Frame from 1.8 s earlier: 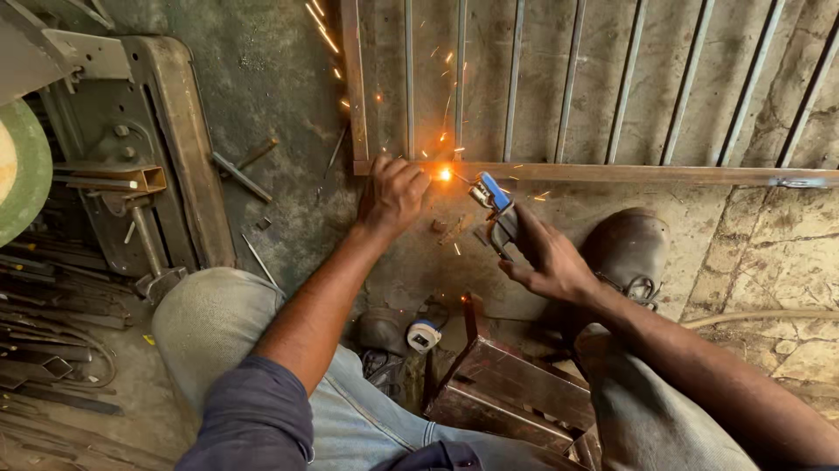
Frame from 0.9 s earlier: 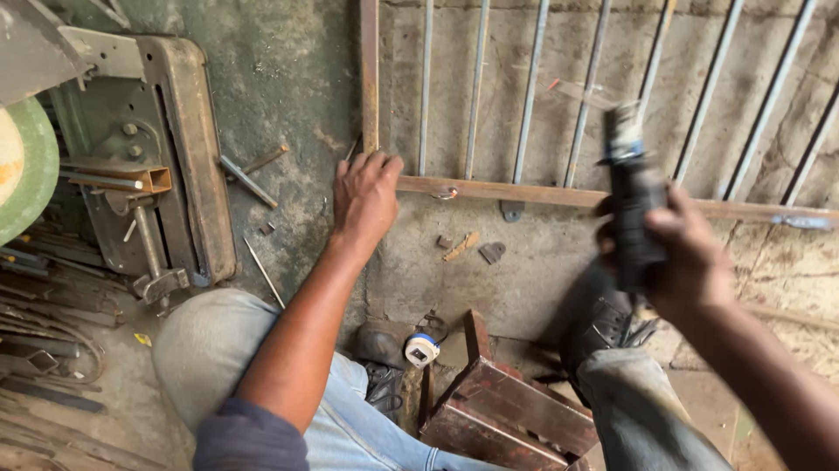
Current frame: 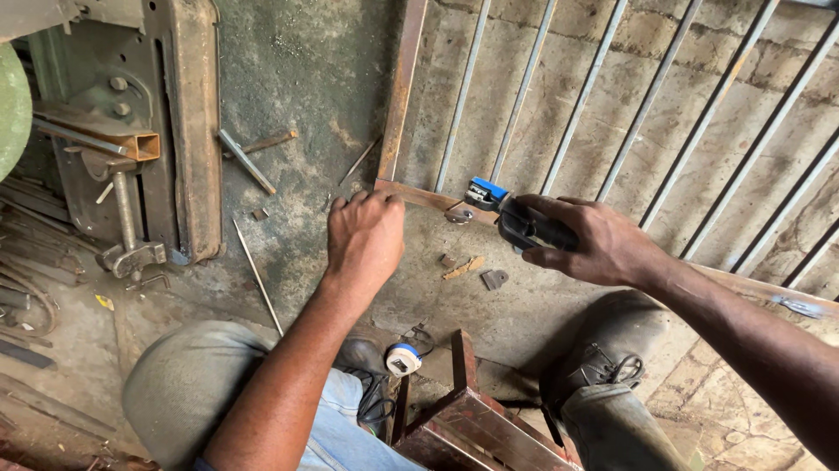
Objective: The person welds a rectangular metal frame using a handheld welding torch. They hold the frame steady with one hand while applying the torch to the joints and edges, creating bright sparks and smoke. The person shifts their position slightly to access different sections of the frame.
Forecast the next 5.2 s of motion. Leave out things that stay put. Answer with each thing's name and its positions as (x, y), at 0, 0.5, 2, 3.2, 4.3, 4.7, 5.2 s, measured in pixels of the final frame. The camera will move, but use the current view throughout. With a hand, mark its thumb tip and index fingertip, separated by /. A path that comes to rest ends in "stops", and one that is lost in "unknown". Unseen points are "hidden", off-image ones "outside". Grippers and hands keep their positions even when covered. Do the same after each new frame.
blue and black welding electrode holder: (518, 217) (518, 213) (509, 213) (510, 223) (528, 250) (533, 259) (489, 362)
small reddish-brown metal stool: (482, 429) (482, 429) (482, 429) (482, 429) (276, 423) (229, 402) outside
left hand: (384, 224)/(388, 210) (384, 223)/(388, 219) (381, 260)/(387, 254) (398, 282)/(400, 270) (254, 457)/(237, 443) (233, 436)/(221, 400) (233, 442)/(232, 436)
right hand: (527, 258)/(521, 200) (520, 249)/(501, 211) (515, 233)/(498, 214) (510, 256)/(502, 219) (572, 239)/(545, 185) (560, 310)/(545, 242) (503, 390)/(489, 348)

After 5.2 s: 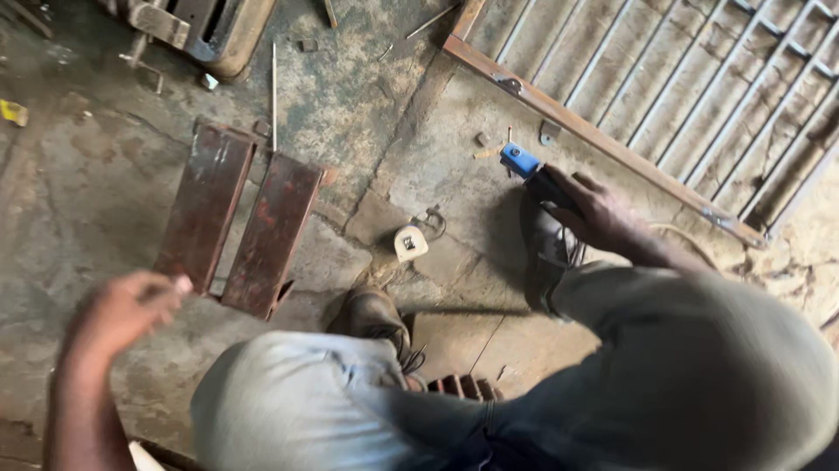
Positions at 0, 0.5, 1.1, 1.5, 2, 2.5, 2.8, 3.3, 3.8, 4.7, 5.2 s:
blue and black welding electrode holder: (543, 182) (527, 152) (516, 144) (515, 137) (516, 136) (515, 133) (516, 133) (516, 135) (519, 133) (521, 138) (526, 135)
short welding electrode stub: hidden (513, 110) (501, 105) (501, 98) (502, 97) (502, 97) (502, 98) (502, 98) (504, 99) (508, 101) hidden
left hand: (190, 289)/(178, 294) (387, 353)/(363, 286) (463, 289)/(429, 228) (461, 287)/(428, 231) (466, 282)/(432, 224) (465, 285)/(435, 222) (466, 285)/(434, 222) (467, 286)/(431, 220) (473, 288)/(438, 220) stops
right hand: (550, 212)/(547, 166) (536, 180)/(519, 141) (532, 173)/(515, 134) (528, 166)/(517, 127) (528, 161)/(520, 126) (531, 164)/(526, 129) (531, 166)/(530, 133) (532, 165)/(517, 133) (531, 164)/(527, 124) (535, 170)/(523, 131) (539, 167)/(531, 122)

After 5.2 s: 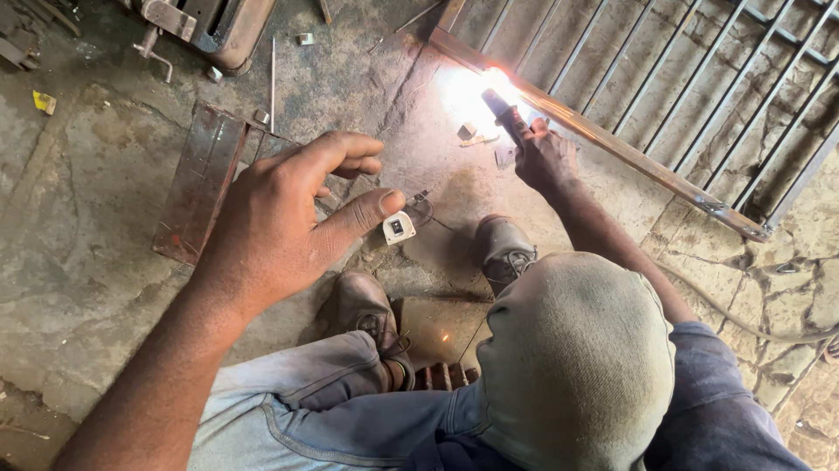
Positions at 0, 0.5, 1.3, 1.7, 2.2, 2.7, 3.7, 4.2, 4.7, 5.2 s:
blue and black welding electrode holder: (507, 118) (520, 135) (511, 124) (496, 118) (499, 111) (500, 111) (507, 115) (518, 124) (509, 113) (527, 135)
left hand: (399, 207)/(374, 150) (400, 206)/(377, 150) (401, 204)/(378, 150) (401, 197)/(378, 143) (402, 188)/(380, 138) (405, 190)/(384, 138) stops
right hand: (521, 149)/(512, 105) (524, 146)/(508, 112) (529, 149)/(522, 120) (513, 145)/(489, 106) (512, 138)/(495, 98) (515, 140)/(502, 95) (517, 141)/(509, 100) (515, 128)/(501, 92) (523, 140)/(508, 91) (518, 142)/(514, 111)

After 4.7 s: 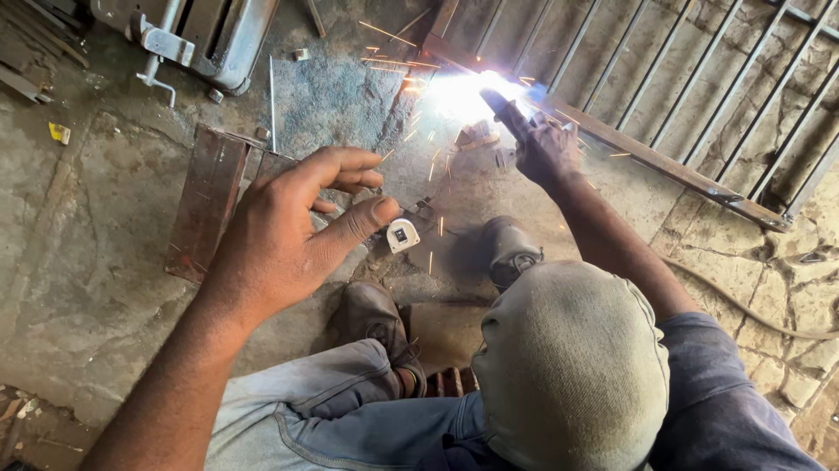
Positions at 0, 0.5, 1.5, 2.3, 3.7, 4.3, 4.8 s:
blue and black welding electrode holder: (509, 115) (528, 135) (516, 117) (524, 173) (562, 206) (559, 204) (552, 200)
thin welding electrode rod: (413, 22) (413, 22) (413, 22) (413, 22) (538, 118) (546, 123) (534, 131)
left hand: (394, 214)/(377, 162) (390, 211)/(375, 161) (385, 201)/(370, 157) (355, 81)/(348, 61) (547, 124)/(540, 122) (565, 138)/(559, 132) (556, 139)/(549, 136)
right hand: (524, 141)/(505, 93) (520, 143)/(514, 113) (529, 138)/(514, 96) (542, 189)/(536, 165) (577, 198)/(545, 214) (571, 194)/(543, 212) (547, 194)/(537, 213)

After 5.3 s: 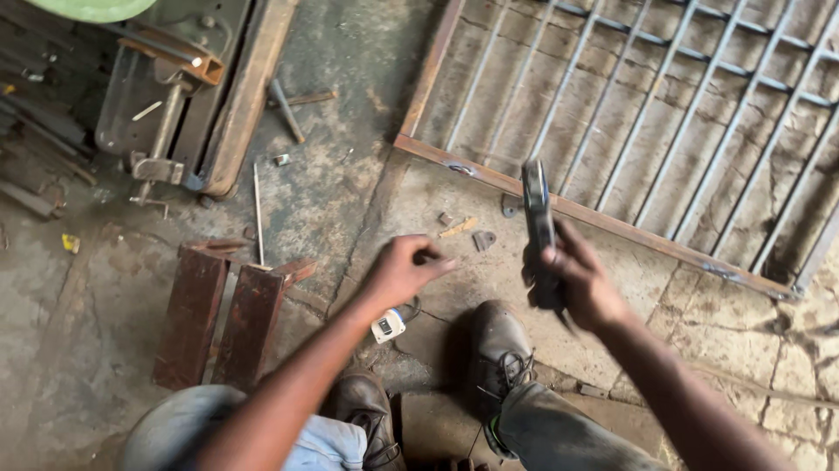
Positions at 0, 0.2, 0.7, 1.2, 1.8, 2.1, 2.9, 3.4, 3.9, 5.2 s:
blue and black welding electrode holder: (541, 233) (489, 148) (455, 145) (440, 173) (461, 191) (443, 184) (474, 175) (459, 154) (450, 166) (454, 166)
thin welding electrode rod: (452, 142) (427, 100) (391, 103) (401, 124) (413, 148) hidden hidden (407, 117) (398, 137) (403, 135)
left hand: (453, 262)/(443, 263) (383, 253)/(368, 244) (360, 219)/(339, 199) (351, 219)/(330, 199) (352, 219)/(332, 200) (355, 217)/(334, 198) (388, 281)/(379, 250) (371, 281)/(363, 249) (370, 277)/(360, 247) (371, 269)/(361, 233)
right hand: (542, 254)/(539, 213) (480, 192)/(498, 133) (456, 191)/(463, 127) (446, 217)/(445, 155) (451, 221)/(471, 168) (449, 220)/(440, 161) (473, 210)/(471, 155) (460, 191)/(459, 133) (455, 206)/(451, 150) (457, 206)/(454, 150)

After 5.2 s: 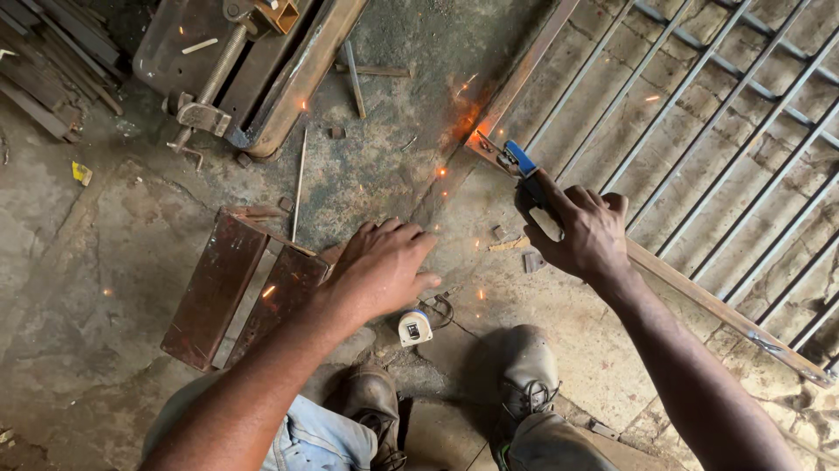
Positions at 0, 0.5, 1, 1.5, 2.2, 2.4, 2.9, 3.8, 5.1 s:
left hand: (433, 282)/(427, 241) (437, 283)/(427, 245) (439, 281)/(434, 234) (440, 284)/(428, 249) (441, 279)/(431, 245) (443, 279)/(431, 243) (441, 275)/(437, 225) (446, 275)/(445, 219) (445, 271)/(445, 197)
right hand: (529, 230)/(541, 169) (526, 224)/(545, 171) (524, 224)/(533, 172) (523, 225)/(538, 191) (529, 226)/(529, 194) (528, 226)/(527, 195) (527, 223)/(537, 178) (528, 225)/(529, 173) (531, 225)/(539, 174)

